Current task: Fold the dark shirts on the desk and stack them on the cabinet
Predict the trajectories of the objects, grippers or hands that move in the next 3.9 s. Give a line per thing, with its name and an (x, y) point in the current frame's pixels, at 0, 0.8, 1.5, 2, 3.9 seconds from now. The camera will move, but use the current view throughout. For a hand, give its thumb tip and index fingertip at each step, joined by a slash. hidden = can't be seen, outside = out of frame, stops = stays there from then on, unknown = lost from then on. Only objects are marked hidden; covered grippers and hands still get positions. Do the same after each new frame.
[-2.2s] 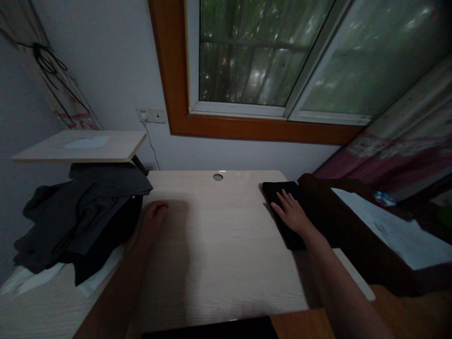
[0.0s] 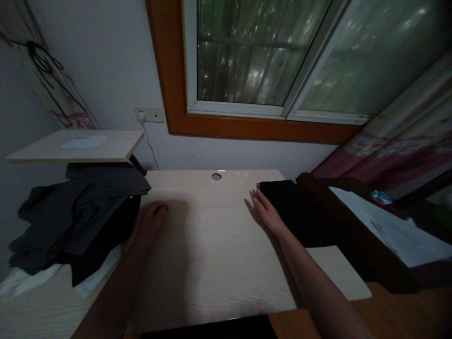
dark gray T-shirt with black lettering: (78, 209) (78, 209) (74, 211) (76, 202) (217, 204)
left hand: (165, 208)/(168, 207) (165, 208)/(168, 207) (118, 194)/(112, 179) (105, 189)/(103, 181) (183, 230)/(175, 208)
right hand: (255, 199)/(256, 188) (245, 209)/(245, 199) stops

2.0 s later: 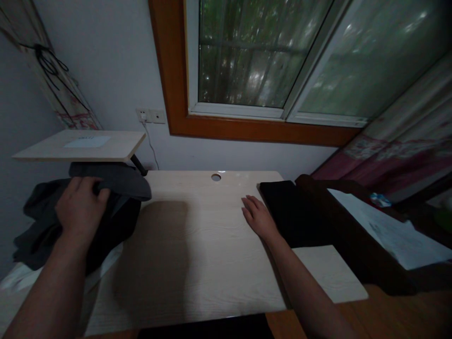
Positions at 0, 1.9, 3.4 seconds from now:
dark gray T-shirt with black lettering: (79, 200) (216, 204) (226, 217)
left hand: (107, 187)/(105, 179) (182, 229)/(174, 207) (185, 240)/(193, 225)

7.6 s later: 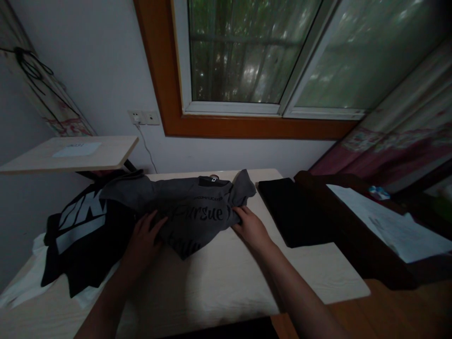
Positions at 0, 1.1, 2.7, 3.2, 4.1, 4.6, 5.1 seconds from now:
dark gray T-shirt with black lettering: (192, 210) (202, 221) (210, 213) (214, 213) (211, 268) (211, 267) (215, 287)
left hand: (155, 237)/(165, 220) (159, 205)/(162, 201) (201, 229)/(205, 218) (212, 218)/(214, 217) (155, 247)/(170, 232) (166, 227)/(170, 206) (157, 263)/(158, 273)
right hand: (234, 223)/(230, 210) (244, 200)/(241, 194) unknown

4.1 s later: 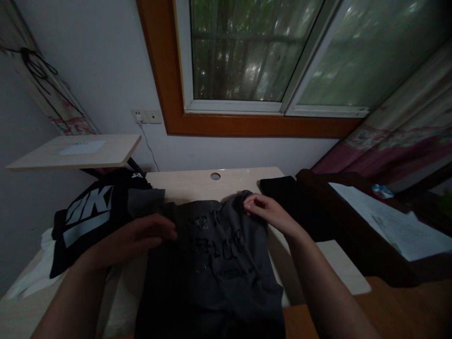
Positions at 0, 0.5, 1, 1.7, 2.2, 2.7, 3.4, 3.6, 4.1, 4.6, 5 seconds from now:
dark gray T-shirt with black lettering: (212, 262) (212, 262) (216, 280) (215, 281) (206, 247) (210, 251) (207, 253) (206, 253) (205, 254) (208, 272) (207, 274)
left hand: (158, 241)/(172, 228) (168, 223)/(172, 203) (160, 257)/(160, 267) (173, 240)/(174, 239) (145, 184)/(146, 185) (182, 211)/(187, 208) (183, 224)/(186, 211) (180, 217)/(184, 206) (175, 241)/(174, 237) (175, 298)/(168, 307) (171, 211)/(180, 200)
right hand: (246, 207)/(244, 206) (251, 215)/(240, 200) (262, 215)/(254, 223) (253, 239)/(249, 234) (266, 188)/(266, 189) (256, 202)/(253, 193) (245, 214)/(250, 209) (240, 226)/(241, 209) (247, 234)/(234, 221) (254, 265)/(251, 262) (239, 231)/(237, 228)

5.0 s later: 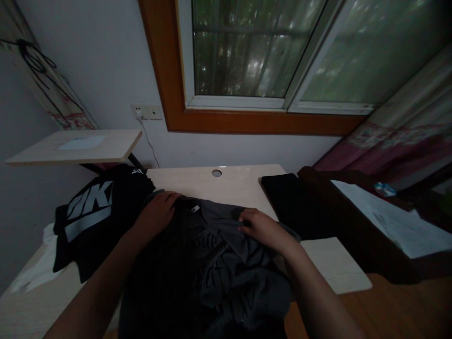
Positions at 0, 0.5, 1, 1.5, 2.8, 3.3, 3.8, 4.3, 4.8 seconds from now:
dark gray T-shirt with black lettering: (208, 269) (210, 255) stops
left hand: (173, 207)/(181, 197) (170, 189)/(170, 189) (185, 184)/(187, 182) (190, 203)/(192, 195) (178, 206)/(179, 200) (178, 205)/(180, 198) (181, 205)/(183, 198) (180, 203)/(181, 194) (180, 202)/(181, 194)
right hand: (241, 227)/(239, 224) (248, 179)/(249, 177) (215, 193)/(213, 185) (215, 205)/(211, 196) (265, 198)/(265, 201) (283, 188)/(285, 191) (288, 166)/(293, 164) (273, 197)/(281, 190) (275, 210)/(278, 200)

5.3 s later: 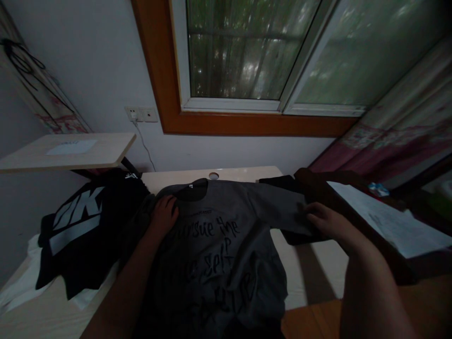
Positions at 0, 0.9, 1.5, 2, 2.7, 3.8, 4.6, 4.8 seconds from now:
left hand: (176, 207)/(178, 199) (177, 209)/(180, 201) (180, 211)/(184, 203) (176, 210)/(184, 202) (132, 209)/(129, 194) unknown
right hand: (307, 214)/(305, 211) (301, 199)/(309, 192) (268, 193)/(267, 185) (202, 214)/(197, 205) (214, 214)/(209, 207) (215, 214)/(210, 207) (212, 208)/(211, 205) (204, 201)/(204, 199)

